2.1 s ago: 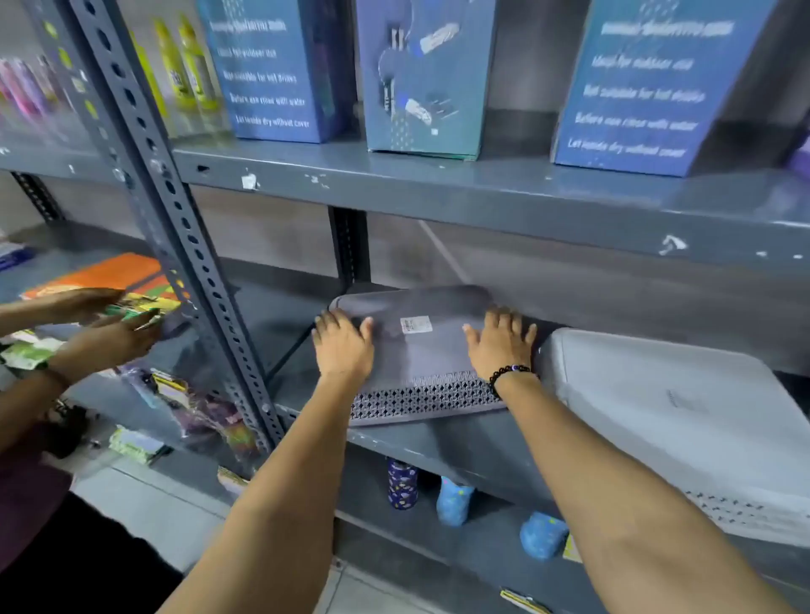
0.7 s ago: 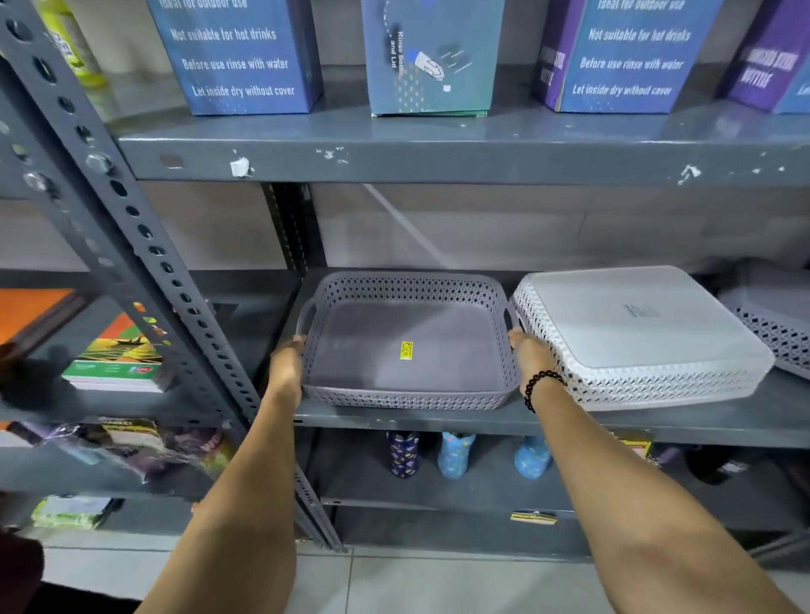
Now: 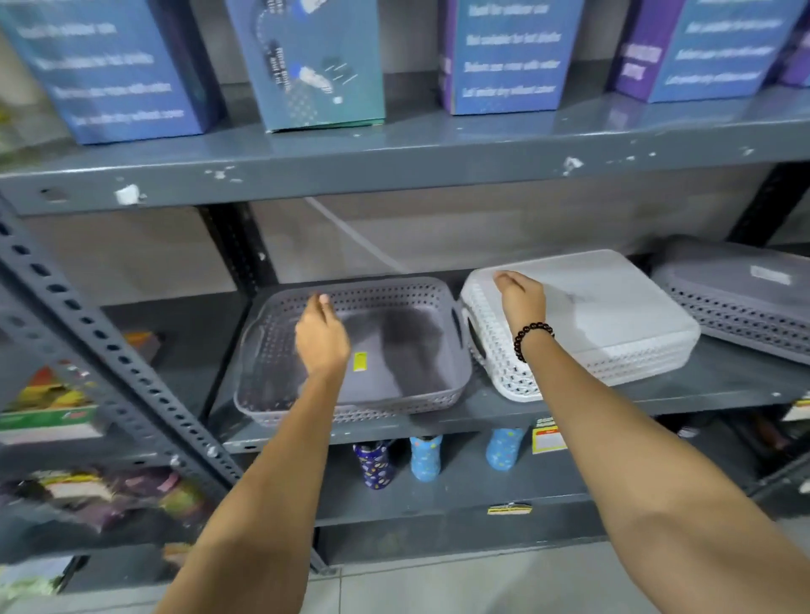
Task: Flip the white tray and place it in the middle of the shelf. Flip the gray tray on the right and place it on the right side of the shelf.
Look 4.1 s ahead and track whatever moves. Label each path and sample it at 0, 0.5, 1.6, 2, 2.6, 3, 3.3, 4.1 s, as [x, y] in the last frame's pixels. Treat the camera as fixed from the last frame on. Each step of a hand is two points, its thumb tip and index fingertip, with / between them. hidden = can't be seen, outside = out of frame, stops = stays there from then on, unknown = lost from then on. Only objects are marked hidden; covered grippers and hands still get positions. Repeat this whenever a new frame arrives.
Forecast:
white perforated tray: [582, 323] [563, 326] [572, 318] [562, 325] [565, 327] [554, 330] stops
left hand: [328, 295]/[325, 296] [497, 284]/[474, 303] [484, 322]/[473, 314] [485, 352]/[467, 339] [491, 352]/[469, 343] [577, 287]/[554, 276] [702, 249]/[674, 238] [701, 247]/[659, 272]
right hand: [502, 279]/[492, 278] [645, 277]/[660, 285] [686, 289]/[680, 295] unknown

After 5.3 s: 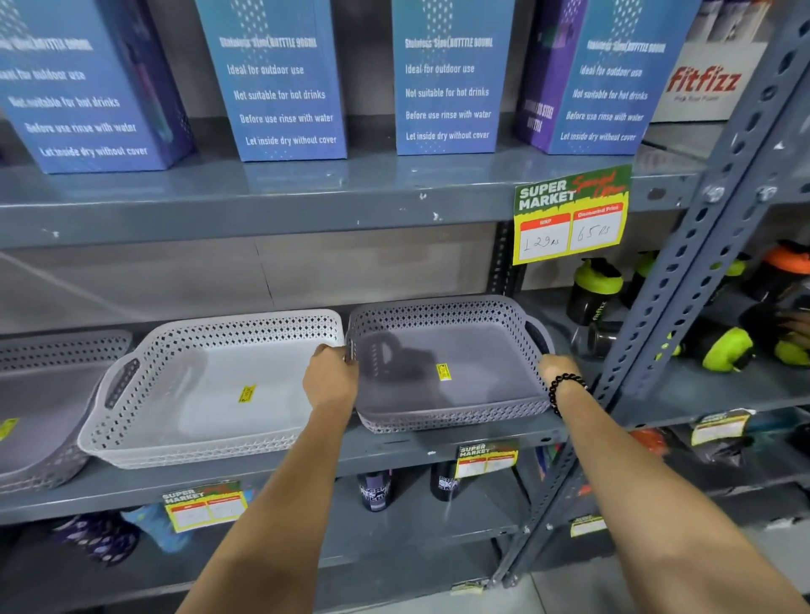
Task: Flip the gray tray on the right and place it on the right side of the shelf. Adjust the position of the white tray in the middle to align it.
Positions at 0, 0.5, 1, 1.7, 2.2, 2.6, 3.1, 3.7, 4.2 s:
white perforated tray: [221, 386] [221, 386] [237, 384] [233, 385] [233, 390] [232, 392] [235, 389] [238, 381] [236, 390]
left hand: [345, 360]/[349, 358] [265, 345]/[245, 335] [124, 371]/[111, 351] [101, 390]/[114, 348] [96, 395]/[113, 353] [95, 397]/[112, 354] [101, 392]/[117, 351] [108, 389]/[121, 346] [105, 395]/[117, 354]
right hand: [547, 364]/[553, 368] [440, 341]/[455, 323] [338, 360]/[351, 329] [346, 367]/[345, 329] [345, 372]/[345, 332] [347, 374]/[346, 334] [348, 372]/[346, 333] [348, 366]/[347, 326] [350, 374]/[349, 332]

